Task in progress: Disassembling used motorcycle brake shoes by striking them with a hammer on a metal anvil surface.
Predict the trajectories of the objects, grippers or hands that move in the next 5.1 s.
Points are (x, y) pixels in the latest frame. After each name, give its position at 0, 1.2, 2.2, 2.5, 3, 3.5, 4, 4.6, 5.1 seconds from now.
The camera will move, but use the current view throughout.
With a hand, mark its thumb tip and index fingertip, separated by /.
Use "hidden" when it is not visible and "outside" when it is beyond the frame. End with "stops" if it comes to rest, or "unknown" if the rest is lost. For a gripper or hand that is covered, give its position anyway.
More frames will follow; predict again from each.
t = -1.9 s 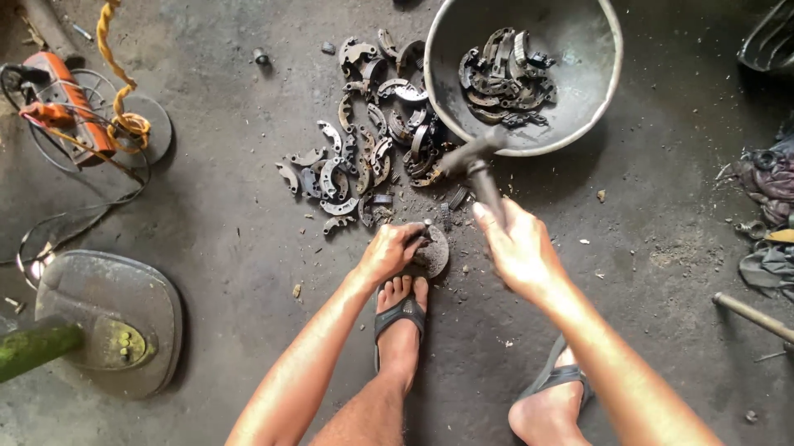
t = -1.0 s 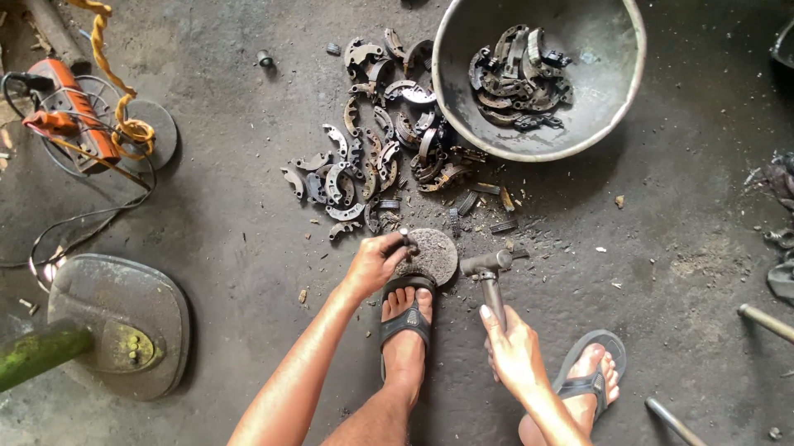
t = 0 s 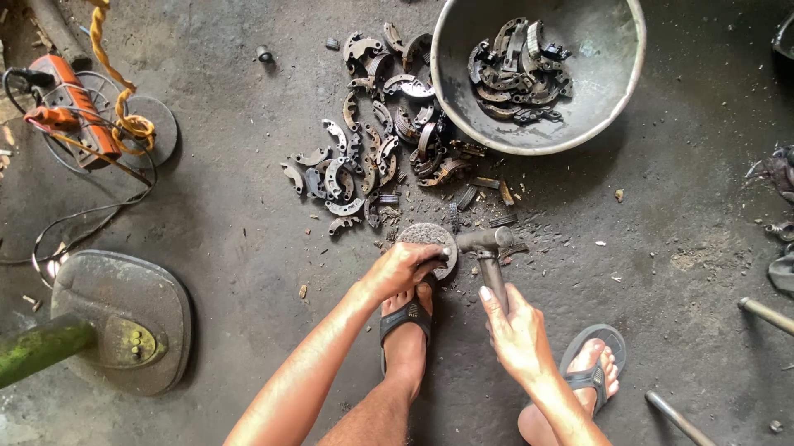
ball-peen hammer: (490, 266) (505, 266) (500, 274) (504, 270) (498, 284) (497, 276) (497, 270) (485, 257) (479, 254)
small steel chisel: (434, 258) (453, 253) (448, 261) (448, 261) (432, 257) (444, 254) (442, 253) (437, 247) (435, 252)
left hand: (429, 266)/(445, 251) (454, 266)/(455, 253) (451, 270)/(453, 258) (449, 270)/(452, 260) (434, 264)/(447, 250) (443, 265)/(451, 251) (443, 262)/(450, 249) (440, 254)/(446, 242) (437, 261)/(446, 247)
right hand: (483, 291)/(487, 307) (495, 289)/(499, 309) (493, 296)/(494, 312) (495, 295)/(499, 313) (489, 306)/(494, 317) (487, 298)/(492, 315) (488, 293)/(494, 307) (484, 282)/(493, 293) (478, 278)/(491, 287)

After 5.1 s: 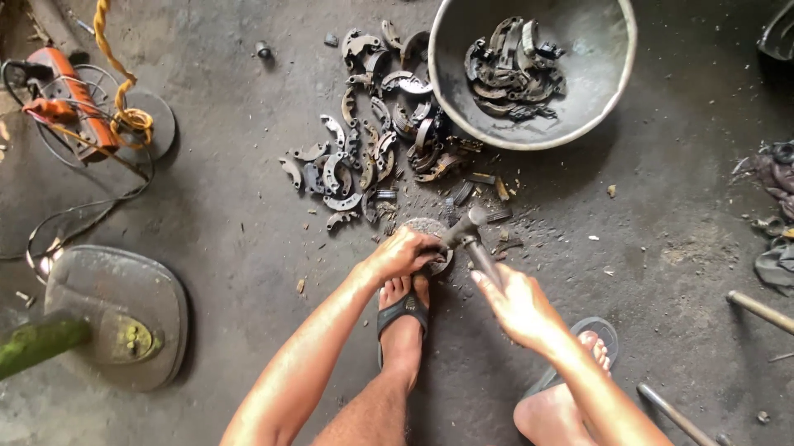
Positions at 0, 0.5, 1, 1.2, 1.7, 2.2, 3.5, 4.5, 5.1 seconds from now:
ball-peen hammer: (476, 250) (483, 263) (431, 243) (400, 222) (393, 214) (489, 240) (502, 230) stops
small steel chisel: (433, 249) (401, 245) (393, 244) (392, 243) (396, 250) (357, 233) (369, 266) (401, 248) (398, 258)
dark curved brake shoe: hidden (412, 270) (412, 270) (412, 270) (412, 270) (412, 270) (381, 278) (415, 275) (415, 275)
left hand: (435, 257)/(444, 244) (410, 250)/(410, 236) (405, 249)/(406, 241) (404, 246)/(404, 238) (408, 252)/(408, 247) (363, 234)/(364, 228) (381, 278)/(380, 265) (410, 260)/(396, 244) (406, 265)/(396, 252)
right hand: (476, 274)/(489, 282) (477, 288)/(479, 301) (431, 266)/(453, 274) (407, 246)/(426, 239) (404, 244)/(423, 237) (493, 267)/(516, 269) (508, 255)/(524, 255) stops

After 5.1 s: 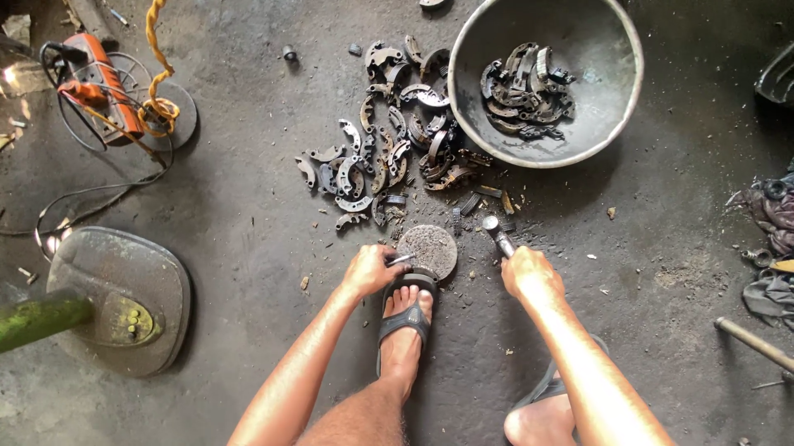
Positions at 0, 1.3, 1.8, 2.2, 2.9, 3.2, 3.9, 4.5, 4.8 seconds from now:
ball-peen hammer: (501, 240) (448, 277) (442, 273) (431, 251) (426, 228) (425, 241) (513, 278) (517, 271) (510, 268)
small steel chisel: (398, 260) (406, 259) (405, 259) (399, 254) (398, 251) (390, 258) (390, 259) (403, 258) (443, 215)
dark curved brake shoe: (418, 274) (418, 274) (418, 274) (418, 274) (418, 274) (418, 274) (418, 274) (418, 270) (472, 224)
left hand: (406, 267)/(396, 255) (413, 265)/(412, 249) (413, 265)/(412, 249) (409, 258)/(409, 245) (407, 256)/(405, 242) (398, 261)/(400, 251) (396, 260)/(395, 251) (411, 267)/(402, 253) (458, 227)/(448, 211)
right hand: (503, 261)/(518, 266) (442, 296)/(459, 298) (435, 292)/(452, 284) (429, 274)/(448, 275) (423, 252)/(446, 257) (424, 261)/(440, 260) (508, 297)/(526, 302) (514, 288)/(527, 294) (512, 288)/(524, 291)

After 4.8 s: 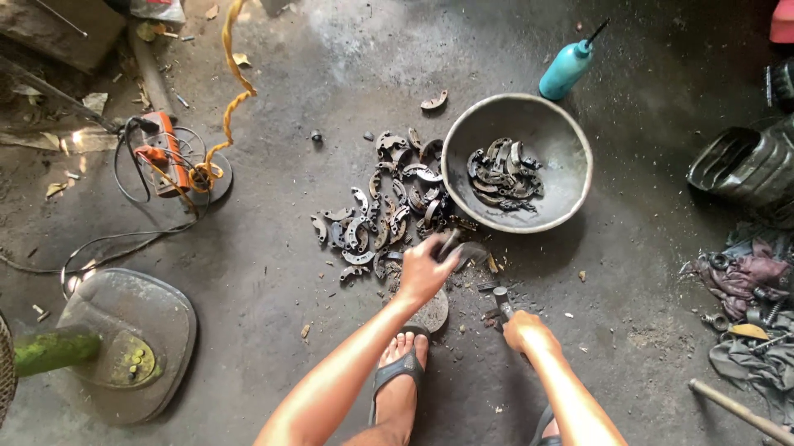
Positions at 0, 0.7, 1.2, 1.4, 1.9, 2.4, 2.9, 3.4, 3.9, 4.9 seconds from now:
small steel chisel: (445, 245) (364, 229) hidden hidden hidden hidden hidden hidden hidden hidden
rusty curved brake shoe: (434, 102) (434, 102) (434, 102) (434, 102) (440, 107) (411, 186) (407, 258) stops
grey-brown curved brake shoe: (391, 141) (391, 141) (391, 141) (391, 141) (391, 141) (391, 141) (391, 141) (397, 142) (398, 182) hidden
left hand: (458, 255)/(450, 243) (369, 232)/(363, 226) (387, 148)/(385, 146) (413, 125)/(417, 119) (430, 122)/(436, 119) (399, 185)/(413, 181) (371, 181)/(380, 167) (382, 160)/(390, 131) (392, 196)/(400, 186) (421, 156)/(409, 137)

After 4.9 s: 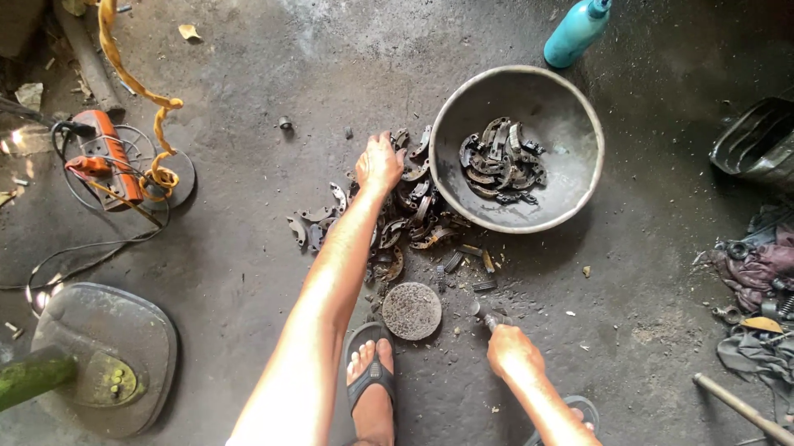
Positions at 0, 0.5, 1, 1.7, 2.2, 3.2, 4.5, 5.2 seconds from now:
ball-peen hammer: (488, 320) (488, 318) (491, 311) (490, 318) (491, 319) (480, 339) (488, 365) (479, 362)
small steel chisel: hidden hidden (398, 289) (360, 307) (365, 280) (375, 314) (394, 306) (396, 316)
worn curved brake shoe: (399, 140) (391, 152) (408, 304) (411, 323) stops
left hand: (402, 153)/(386, 132) (395, 160)/(390, 147) (398, 307)/(399, 284) (373, 316)/(365, 300) (376, 284)/(368, 272) (387, 326)/(377, 305) (402, 310)/(411, 300) (397, 322)/(410, 306)
right hand: (497, 342)/(500, 341) (495, 338)/(499, 338) (500, 322)/(501, 327) (506, 346)/(504, 336) (506, 342)/(505, 333) (464, 345)/(474, 338) (473, 368)/(472, 366) (463, 369)/(473, 365)

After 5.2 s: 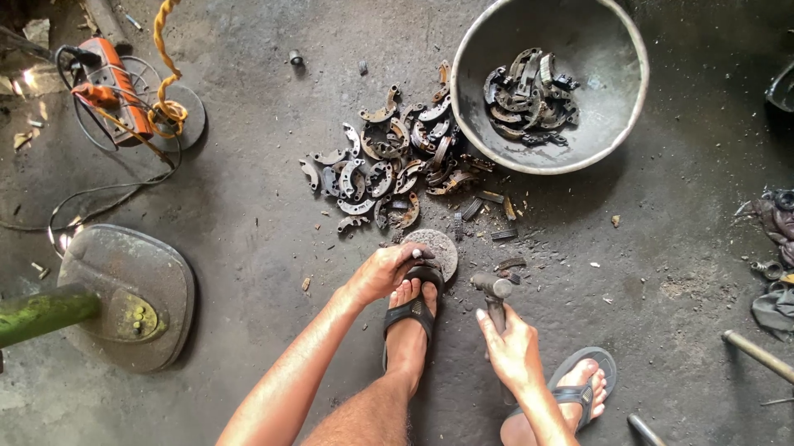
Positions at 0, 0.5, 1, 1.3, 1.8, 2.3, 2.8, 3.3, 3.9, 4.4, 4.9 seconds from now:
ball-peen hammer: (495, 307) (481, 288) (453, 267) (453, 257) (457, 267) (462, 256) (443, 260) (446, 219) (446, 261) (467, 253) (477, 261)
left hand: (412, 266)/(426, 249) (416, 265)/(428, 251) (413, 264)/(429, 248) (416, 260)/(431, 249) (414, 267)/(433, 269) (412, 265)/(425, 254) (415, 262)/(430, 249) (411, 257)/(423, 242) (408, 262)/(417, 250) (421, 257)/(431, 236) (425, 260)/(436, 247)
right hand: (478, 313)/(488, 311) (469, 299)/(483, 295) (450, 290)/(465, 286) (449, 281)/(465, 274) (459, 295)/(475, 293) (459, 285)/(476, 289) (446, 286)/(465, 286) (439, 246)/(455, 236) (450, 286)/(471, 288) (461, 281)/(480, 292) (471, 289)/(488, 299)

